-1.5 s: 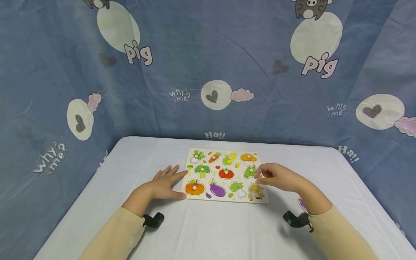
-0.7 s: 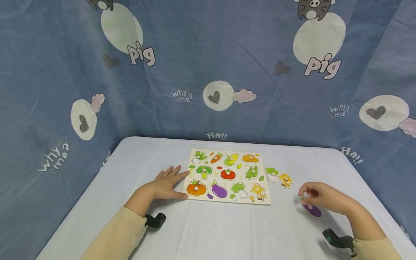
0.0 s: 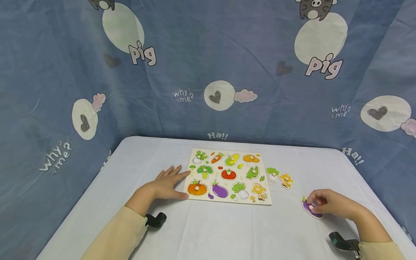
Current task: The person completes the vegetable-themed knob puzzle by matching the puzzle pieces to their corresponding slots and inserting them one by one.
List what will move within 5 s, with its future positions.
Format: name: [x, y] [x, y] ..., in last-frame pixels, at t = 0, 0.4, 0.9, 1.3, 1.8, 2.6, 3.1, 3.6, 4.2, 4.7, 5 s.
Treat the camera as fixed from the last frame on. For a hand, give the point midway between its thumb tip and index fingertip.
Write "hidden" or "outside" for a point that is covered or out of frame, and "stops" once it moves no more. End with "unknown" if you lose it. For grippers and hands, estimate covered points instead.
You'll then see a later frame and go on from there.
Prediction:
purple eggplant puzzle piece: [312, 209] [312, 209] [311, 206] [298, 194] [272, 186] [244, 187] [227, 188] [219, 189] stops
right hand: [302, 207] [302, 208] [301, 205] [288, 194] [264, 187] [236, 187] [220, 188] [212, 188] [211, 190] [211, 190] [213, 185]

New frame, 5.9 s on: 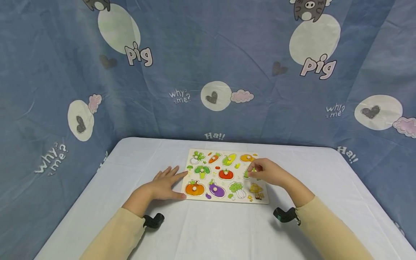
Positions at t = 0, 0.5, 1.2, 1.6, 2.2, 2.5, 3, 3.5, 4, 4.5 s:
green and white cabbage puzzle piece: [269, 174] [269, 174] [269, 174] [269, 174] [268, 173] [268, 172] [258, 178] [246, 186] [238, 189] [237, 190]
right hand: [242, 174] [256, 174] [263, 173] [263, 174] [263, 173] [262, 173] [253, 179] [240, 186] [233, 189] [232, 190]

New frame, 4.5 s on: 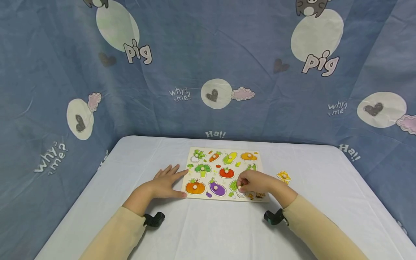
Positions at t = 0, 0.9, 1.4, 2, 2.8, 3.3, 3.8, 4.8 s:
right hand: [233, 188] [233, 188] [244, 182] [262, 177] [278, 177] [277, 177] [276, 178] [270, 179]

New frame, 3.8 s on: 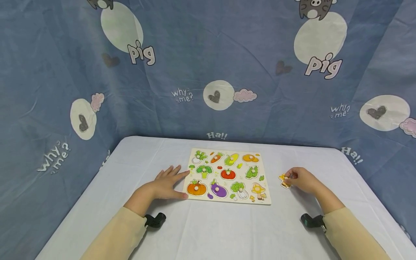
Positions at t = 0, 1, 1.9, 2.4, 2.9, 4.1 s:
yellow mushroom puzzle piece: [286, 181] [281, 181] [261, 190] stops
right hand: [278, 180] [272, 181] [254, 188] stops

